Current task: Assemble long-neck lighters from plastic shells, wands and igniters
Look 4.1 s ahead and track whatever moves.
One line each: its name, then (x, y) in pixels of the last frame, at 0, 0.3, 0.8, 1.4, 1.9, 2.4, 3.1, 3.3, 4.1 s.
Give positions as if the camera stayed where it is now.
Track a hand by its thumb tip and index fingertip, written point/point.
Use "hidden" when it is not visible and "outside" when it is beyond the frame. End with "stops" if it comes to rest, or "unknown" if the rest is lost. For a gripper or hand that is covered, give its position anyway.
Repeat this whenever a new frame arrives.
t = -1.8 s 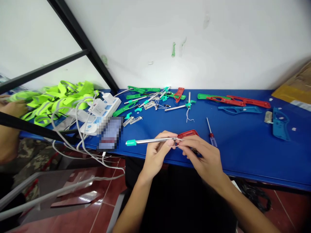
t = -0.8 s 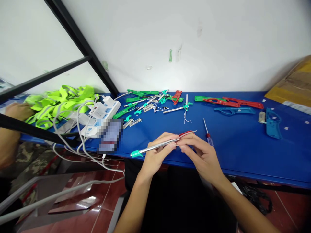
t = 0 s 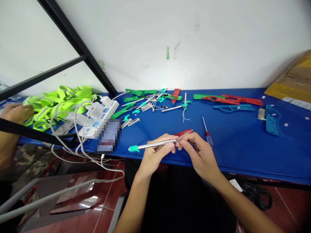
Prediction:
metal lighter wand with teal tip and wired igniter: (155, 145) (154, 145) (152, 143) (148, 140) (148, 139) (147, 141) (146, 140) (144, 139) (145, 152)
left hand: (174, 143)/(179, 138) (176, 144)/(181, 141) (171, 143)/(175, 141) (164, 136)/(168, 133) (163, 136)/(167, 134) (162, 138)/(167, 136) (161, 136)/(165, 133) (159, 135)/(164, 131) (161, 142)/(163, 135)
right hand: (181, 140)/(180, 146) (179, 144)/(180, 150) (185, 147)/(184, 144) (189, 148)/(187, 137) (192, 154)/(186, 141) (189, 152)/(180, 139) (187, 169)/(178, 144) (189, 175)/(180, 146) (182, 146)/(182, 138)

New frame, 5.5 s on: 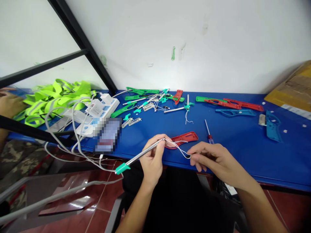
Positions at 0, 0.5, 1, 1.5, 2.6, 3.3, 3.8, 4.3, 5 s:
metal lighter wand with teal tip and wired igniter: (144, 153) (146, 154) (148, 157) (147, 158) (156, 158) (158, 158) (154, 148) (147, 141) (151, 140)
left hand: (163, 140)/(165, 135) (165, 143)/(169, 138) (168, 152)/(173, 146) (170, 153)/(175, 148) (182, 160)/(190, 153) (183, 161)/(192, 155) (177, 152)/(179, 146) (166, 144)/(161, 141) (158, 144)/(163, 136)
right hand: (191, 154)/(186, 157) (197, 150)/(197, 150) (200, 150)/(197, 150) (196, 153)/(189, 157) (187, 165)/(190, 165) (187, 158)/(188, 164) (180, 152)/(176, 141) (165, 140)/(165, 147) (169, 143)/(162, 136)

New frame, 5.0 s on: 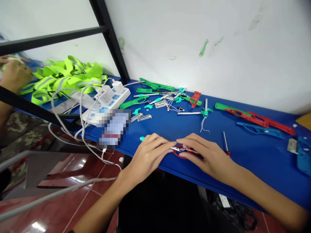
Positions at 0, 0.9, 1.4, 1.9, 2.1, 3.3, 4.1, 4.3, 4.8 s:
metal lighter wand with teal tip and wired igniter: (163, 145) (161, 148) (159, 149) (159, 150) (160, 150) (160, 147) (158, 147) (160, 148) (154, 150)
left hand: (170, 151)/(177, 144) (175, 156)/(179, 150) (174, 153)/(177, 154) (174, 155)/(178, 153) (174, 154)/(179, 151) (175, 153)/(181, 145) (177, 155)/(177, 154) (176, 157)/(179, 148) (169, 155)/(173, 152)
right hand: (184, 154)/(176, 144) (194, 153)/(189, 152) (191, 161)/(188, 160) (190, 158)/(182, 149) (192, 159)/(183, 154) (191, 156)/(181, 151) (193, 156)/(185, 152) (193, 155)/(186, 152) (194, 155)/(188, 154)

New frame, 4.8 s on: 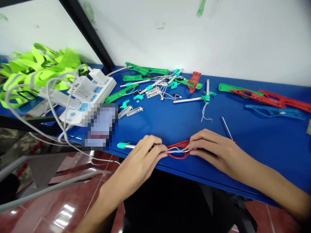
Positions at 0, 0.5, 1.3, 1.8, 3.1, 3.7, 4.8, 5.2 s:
left hand: (164, 153)/(169, 149) (167, 147)/(167, 149) (164, 154)/(168, 149) (164, 151)/(170, 150) (167, 149)/(171, 148) (192, 148)/(194, 143) (190, 142)/(188, 142) (189, 144)/(193, 145)
right hand: (194, 151)/(186, 150) (196, 151)/(187, 150) (194, 147)/(191, 148) (192, 147)/(192, 148) (193, 147)/(186, 145) (197, 146)/(191, 139) (197, 144)/(192, 143) (197, 148)/(192, 147)

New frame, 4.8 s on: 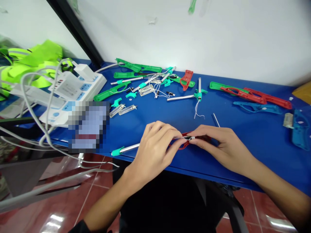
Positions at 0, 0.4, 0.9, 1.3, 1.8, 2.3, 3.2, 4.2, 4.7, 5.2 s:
metal lighter wand with teal tip and wired igniter: (143, 145) (142, 145) (141, 145) (141, 146) (142, 145) (141, 145) (141, 144) (144, 138) (147, 135) (151, 139)
left hand: (184, 139)/(182, 139) (183, 140)/(187, 141) (184, 141)/(186, 143) (186, 143)/(189, 145) (186, 143)/(188, 140) (184, 143)/(186, 140) (173, 144)/(178, 141) (174, 146)/(175, 137) (158, 139)/(163, 135) (165, 142)/(170, 135)
right hand: (191, 140)/(186, 140) (191, 144)/(186, 143) (189, 143)/(188, 145) (187, 145)/(187, 147) (191, 144)/(189, 144) (190, 145)/(188, 145) (190, 143)/(187, 144) (190, 146)/(184, 145) (193, 140)/(185, 140) (193, 144)/(186, 143)

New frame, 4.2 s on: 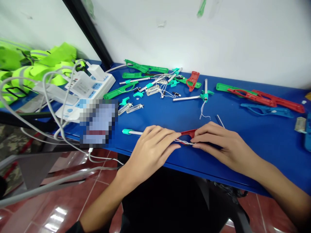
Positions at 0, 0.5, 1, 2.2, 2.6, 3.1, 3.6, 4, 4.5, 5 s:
metal lighter wand with teal tip and wired igniter: (151, 135) (154, 133) (157, 137) (160, 139) (160, 138) (160, 137) (160, 136) (159, 137) stops
red plastic lighter shell half: (191, 135) (192, 136) (193, 141) (184, 142) (185, 140) (198, 142) stops
left hand: (179, 145)/(181, 136) (164, 137)/(168, 134) (170, 140)/(176, 134) (174, 143)/(175, 140) (174, 141)/(176, 138) (173, 140)/(180, 135) (174, 141)/(179, 137) (173, 141)/(180, 138) (172, 141)/(181, 136) (170, 141)/(178, 134)
right hand: (196, 145)/(190, 145) (198, 139)/(191, 140) (198, 144)/(192, 142) (181, 138)/(179, 140) (186, 143)/(179, 136) (206, 137)/(199, 132) (205, 146)/(199, 143) (206, 144)/(199, 142) (206, 142)/(200, 143) (205, 142)/(199, 140)

